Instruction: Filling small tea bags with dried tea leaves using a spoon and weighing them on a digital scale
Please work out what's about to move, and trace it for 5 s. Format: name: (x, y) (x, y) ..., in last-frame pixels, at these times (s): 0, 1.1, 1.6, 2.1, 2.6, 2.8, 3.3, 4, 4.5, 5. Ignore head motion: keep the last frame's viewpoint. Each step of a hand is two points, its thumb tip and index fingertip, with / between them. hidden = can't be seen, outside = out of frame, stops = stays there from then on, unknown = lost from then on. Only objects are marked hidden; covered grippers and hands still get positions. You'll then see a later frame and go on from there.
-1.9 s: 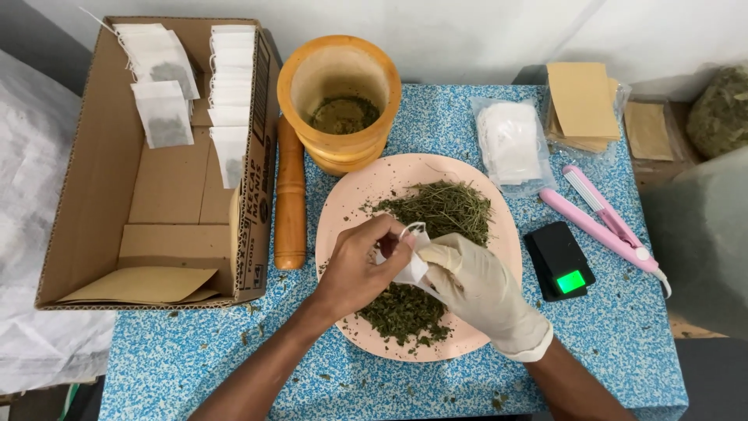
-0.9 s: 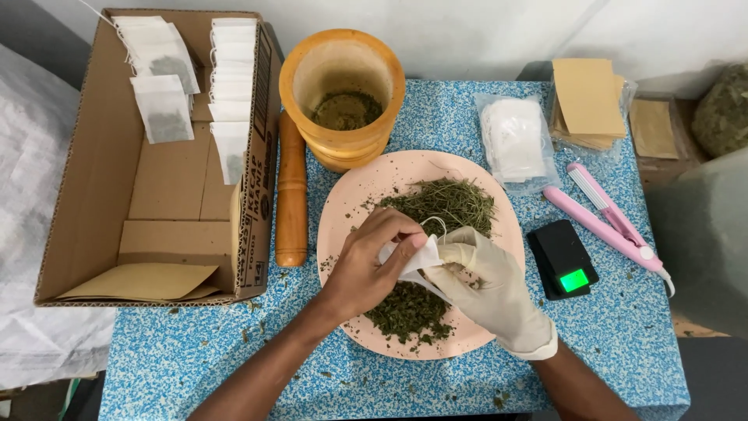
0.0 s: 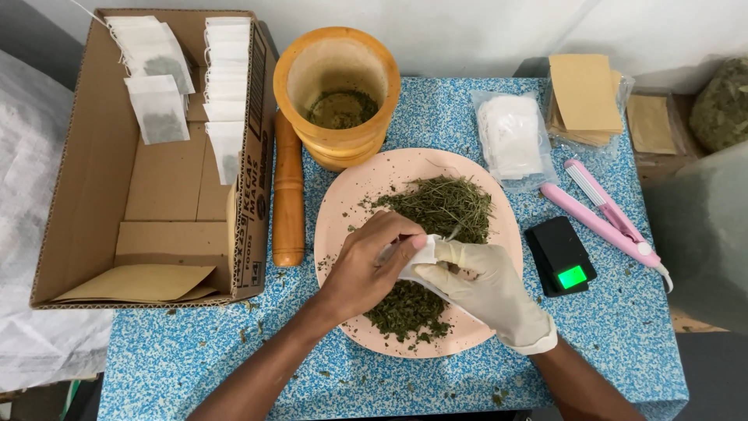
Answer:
white drawstring tea bag: (415, 256) (404, 238) (381, 222) (366, 230) (367, 229) (371, 232) (379, 240) (389, 254) stops
white plastic spoon: (435, 290) (435, 290) (422, 269) (431, 236) (488, 234) (490, 241) (450, 258) (479, 227) (466, 229) (445, 255)
left hand: (416, 235)/(428, 238) (415, 254)/(411, 222) (393, 242)/(386, 200) (379, 249)/(371, 203) (380, 247)/(371, 201) (381, 251)/(376, 208) (396, 267)/(388, 212) (406, 284)/(404, 227) (414, 287)/(405, 225) (409, 283)/(397, 227)
right hand: (418, 267)/(418, 252) (429, 257)/(421, 238) (435, 285)/(435, 285) (455, 249)/(444, 236) (513, 211)/(495, 216) (493, 211)/(483, 222) (455, 233)/(443, 245) (506, 200)/(491, 206) (486, 211)/(470, 213) (453, 255)/(448, 240)

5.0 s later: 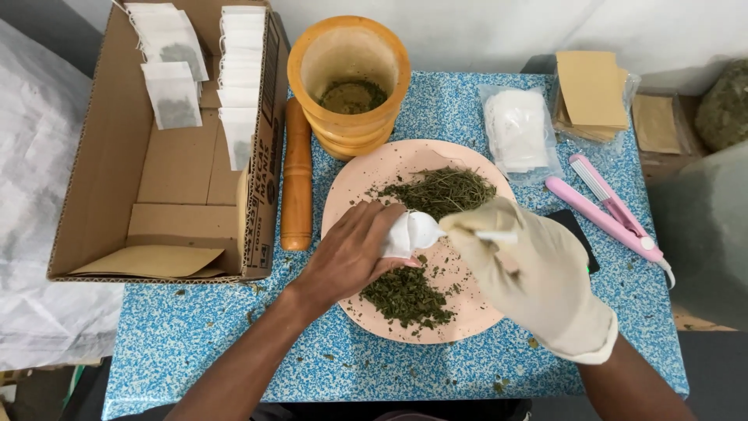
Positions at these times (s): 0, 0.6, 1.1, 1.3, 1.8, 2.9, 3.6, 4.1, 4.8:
white drawstring tea bag: (395, 236) (386, 226) (386, 226) (385, 224) (391, 233) (389, 234) (384, 221) (378, 217) (377, 215)
white plastic spoon: (451, 232) (452, 211) (444, 238) (452, 234) (478, 214) (447, 242) (480, 225) (428, 220) (438, 223)
left hand: (413, 266)/(403, 212) (396, 251)/(398, 196) (401, 250)/(404, 195) (402, 254)/(394, 193) (401, 255)/(399, 210) (409, 259)/(398, 206) (403, 251)/(392, 195) (392, 240)/(381, 193) (392, 237)/(379, 191)
right hand: (459, 233)/(454, 219) (474, 195)/(453, 203) (456, 216)/(442, 230) (469, 207)/(454, 223) (506, 185)/(490, 193) (458, 255)/(454, 240) (519, 224)/(493, 219) (441, 212)/(419, 213) (462, 204)/(442, 210)

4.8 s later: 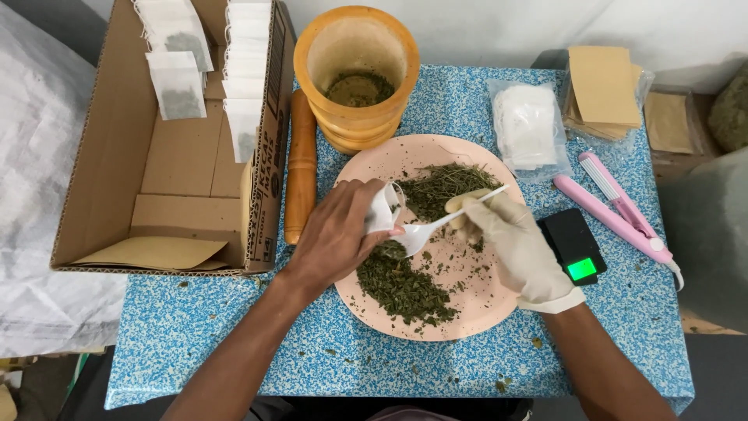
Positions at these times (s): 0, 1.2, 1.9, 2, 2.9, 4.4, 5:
white drawstring tea bag: (382, 210) (399, 231) (394, 229) (395, 229) (392, 222) (417, 211) (423, 221)
white plastic spoon: (444, 220) (464, 217) (463, 255) (461, 255) (437, 270) stops
left hand: (398, 233)/(384, 186) (416, 256)/(408, 206) (399, 243)/(400, 203) (401, 245)/(401, 204) (410, 245)/(395, 195) (399, 216)/(393, 224) (405, 223)/(400, 227)
right hand: (468, 201)/(448, 207) (495, 206)/(469, 206) (486, 286)/(474, 259) (480, 284)/(470, 254) (455, 287)/(454, 256) (426, 222)/(427, 217) (408, 230)/(407, 208)

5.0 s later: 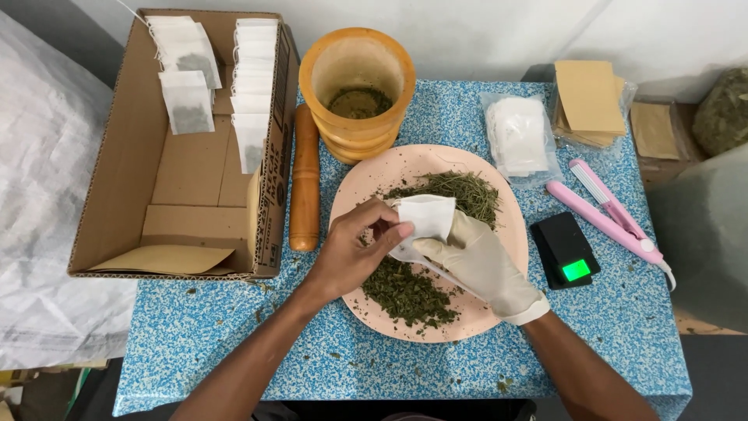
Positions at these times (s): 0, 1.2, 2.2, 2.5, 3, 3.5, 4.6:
white drawstring tea bag: (423, 225) (420, 217) (418, 209) (417, 210) (420, 210) (423, 214) (407, 232)
left hand: (406, 226)/(401, 231) (402, 228)/(397, 234) (417, 231)/(411, 235) (415, 231)/(419, 223) (415, 231)/(404, 245) (413, 233)/(404, 241) (396, 218)/(390, 239)
right hand: (408, 234)/(407, 213) (426, 232)/(427, 221) (420, 228)/(430, 222) (422, 228)/(424, 220) (414, 228)/(411, 221) (408, 232)/(408, 222) (406, 250)/(412, 249)

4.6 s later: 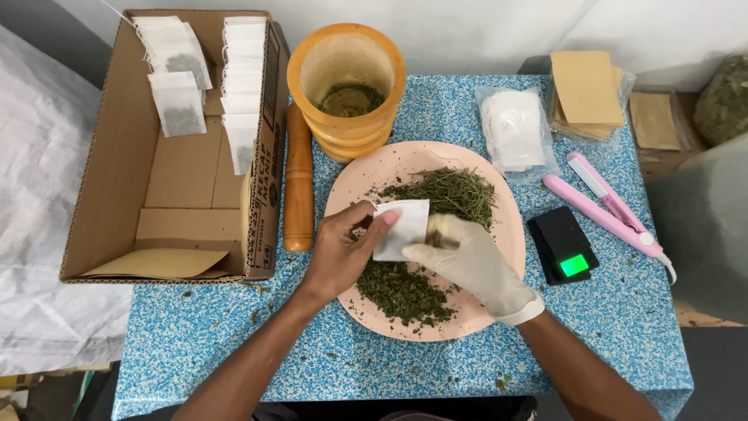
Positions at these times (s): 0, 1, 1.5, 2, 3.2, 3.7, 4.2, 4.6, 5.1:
white drawstring tea bag: (401, 230) (569, 218) (561, 230) (561, 230) (473, 222) (233, 114) (226, 124) (235, 137) (236, 149)
left hand: (389, 217)/(383, 238) (396, 229)/(399, 233) (393, 228)/(395, 233) (392, 228)/(394, 237) (392, 254)/(395, 263) (227, 136)/(218, 129) (223, 155)/(224, 132) (233, 151)/(200, 166) (240, 164)/(208, 175)
right hand: (399, 249)/(406, 247) (591, 209)/(600, 227) (597, 220)/(619, 227) (595, 219)/(623, 228) (507, 226)/(508, 213) (250, 120)/(256, 119) (268, 102)/(259, 98) (283, 110)/(267, 119) (282, 102)/(262, 120)

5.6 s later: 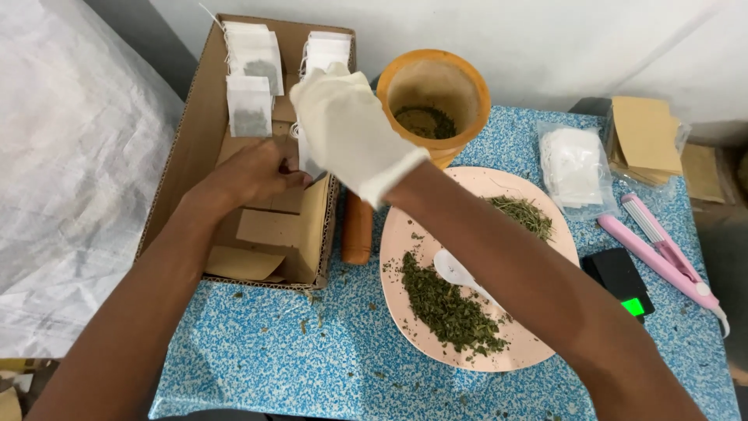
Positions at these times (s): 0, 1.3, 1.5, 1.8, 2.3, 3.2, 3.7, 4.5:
white drawstring tea bag: hidden hidden hidden hidden hidden (642, 208) (571, 243) (491, 244)
left hand: (306, 180)/(290, 183) (564, 198)/(570, 183) (558, 195)/(560, 188) (563, 195)/(564, 189) (563, 200)/(569, 192) (573, 204)/(593, 176) (555, 257)/(562, 214) (478, 241)/(471, 236)
right hand: (325, 120)/(322, 119) (579, 212)/(585, 207) (580, 207)/(587, 202) (574, 208)/(580, 197) (580, 209)/(581, 203) (683, 207)/(684, 196) (601, 220)/(598, 212) (528, 238)/(523, 234)

